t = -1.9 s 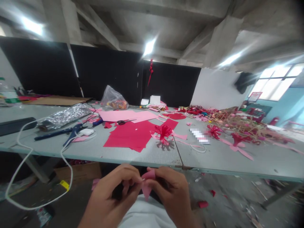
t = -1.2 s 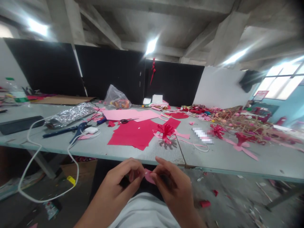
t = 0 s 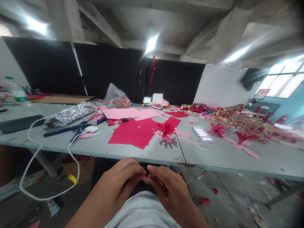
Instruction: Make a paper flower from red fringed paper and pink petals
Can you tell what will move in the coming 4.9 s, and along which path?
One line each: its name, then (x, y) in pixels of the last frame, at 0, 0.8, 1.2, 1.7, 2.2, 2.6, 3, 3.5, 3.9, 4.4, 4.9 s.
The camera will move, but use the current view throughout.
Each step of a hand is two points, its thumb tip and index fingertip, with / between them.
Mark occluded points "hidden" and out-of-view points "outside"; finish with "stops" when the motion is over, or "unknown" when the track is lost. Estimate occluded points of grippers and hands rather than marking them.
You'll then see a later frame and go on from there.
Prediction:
pink paper petal: (146, 179) (153, 182) (155, 186) (155, 186) (155, 186) (155, 187) (153, 191) (148, 188) (145, 183) (147, 188) (148, 186)
left hand: (140, 176)/(146, 179) (146, 178)/(147, 170) (145, 177)/(145, 165) (144, 177)/(146, 175) (141, 177)/(141, 180) (144, 180)/(148, 180) (143, 183)/(149, 183) (142, 180)/(144, 183) (141, 180)/(139, 185) (139, 179)/(140, 186) (141, 176)/(140, 186)
right hand: (150, 182)/(147, 169) (150, 183)/(148, 173) (152, 176)/(151, 179) (152, 177)/(151, 180) (151, 178)/(151, 181) (152, 181)/(152, 182) (151, 183)/(149, 184) (149, 184)/(144, 184) (147, 189)/(139, 182) (148, 184)/(143, 185) (149, 181)/(146, 185)

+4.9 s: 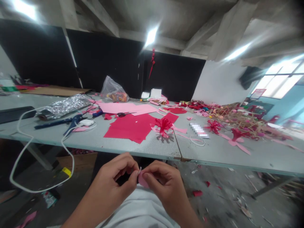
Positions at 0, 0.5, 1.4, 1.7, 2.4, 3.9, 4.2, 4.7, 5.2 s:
pink paper petal: (143, 179) (156, 170) (156, 172) (152, 178) (151, 180) (146, 165) (137, 159) stops
red fringed paper flower with pink petals: (163, 125) (163, 125) (163, 125) (163, 125) (163, 125) (163, 125) (163, 125) (153, 126) (150, 126)
left hand: (137, 170)/(135, 179) (119, 136)/(118, 137) (147, 159)/(148, 157) (150, 164)/(149, 165) (148, 163)/(148, 154) (146, 160)/(146, 159) (138, 154)/(137, 154) (137, 154)/(136, 154) (135, 154)/(136, 153)
right hand: (144, 175)/(141, 178) (156, 164)/(153, 166) (156, 166)/(156, 165) (152, 171)/(152, 169) (150, 175)/(149, 174) (166, 147)/(165, 141) (176, 132)/(176, 134) (160, 131)/(161, 127) (157, 132)/(159, 131)

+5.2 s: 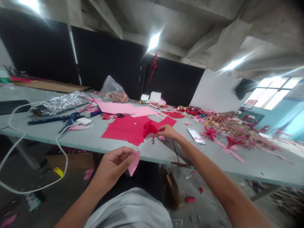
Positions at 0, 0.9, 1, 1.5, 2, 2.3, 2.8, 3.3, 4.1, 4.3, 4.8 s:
pink paper petal: (134, 163) hidden hidden hidden hidden hidden (118, 158) (127, 159) (133, 162) stops
red fringed paper flower with pink petals: (151, 130) (147, 150) (143, 154) (139, 162) (137, 159) (136, 161) (160, 137) (156, 144) (146, 154) (146, 153) (148, 156)
left hand: (134, 157)/(134, 156) (138, 173)/(144, 176) (141, 175)/(146, 176) (147, 176)/(148, 176) (142, 177)/(143, 179) (136, 177)/(142, 178) (123, 154)/(122, 159) (133, 157)/(134, 156) (134, 166)/(139, 169) (134, 167)/(139, 169) (135, 164)/(140, 166)
right hand: (155, 135)/(158, 134) (159, 146)/(152, 143) (156, 151)/(150, 148) (152, 158)/(147, 157) (153, 158)/(147, 158) (156, 157)/(146, 155) (162, 146)/(158, 143) (152, 151)/(149, 152) (145, 157)/(141, 159) (145, 159)/(141, 159) (145, 161)/(140, 160)

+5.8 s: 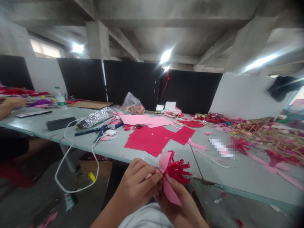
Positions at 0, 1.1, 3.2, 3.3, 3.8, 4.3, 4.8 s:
pink paper petal: (153, 174) hidden (155, 165) (155, 164) (156, 165) (159, 166) (162, 166)
left hand: (156, 181)/(164, 177) (157, 174)/(162, 176) (159, 172)/(161, 173) (159, 172)/(162, 174) (157, 173)/(157, 180) (157, 179)/(158, 183) (160, 174)/(160, 174)

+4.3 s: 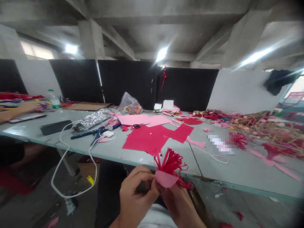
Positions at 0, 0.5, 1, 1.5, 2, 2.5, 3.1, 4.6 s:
pink paper petal: (157, 165) (159, 165) (162, 165) (158, 176) (156, 181) (153, 183) (152, 180) (156, 182)
red fringed paper flower with pink petals: (169, 169) (172, 165) (174, 160) (171, 162) (174, 167) (174, 169) (176, 169) (176, 172)
left hand: (155, 178)/(156, 182) (158, 173)/(158, 173) (162, 175)/(161, 156) (161, 174)/(160, 175) (164, 178)/(164, 176) (164, 179)/(163, 180) (162, 178)/(164, 179) (167, 186)/(164, 182)
right hand: (164, 178)/(163, 177) (167, 170)/(169, 172) (174, 166)/(168, 167) (169, 169)/(167, 171) (173, 176)/(171, 173) (172, 176)/(172, 172) (172, 176)/(173, 172) (176, 180)/(170, 177)

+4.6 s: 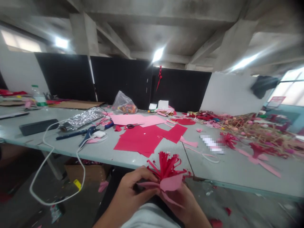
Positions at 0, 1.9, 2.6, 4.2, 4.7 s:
red fringed paper flower with pink petals: (169, 173) hidden (191, 133) stops
left hand: (159, 188)/(157, 184) (132, 160)/(135, 156) stops

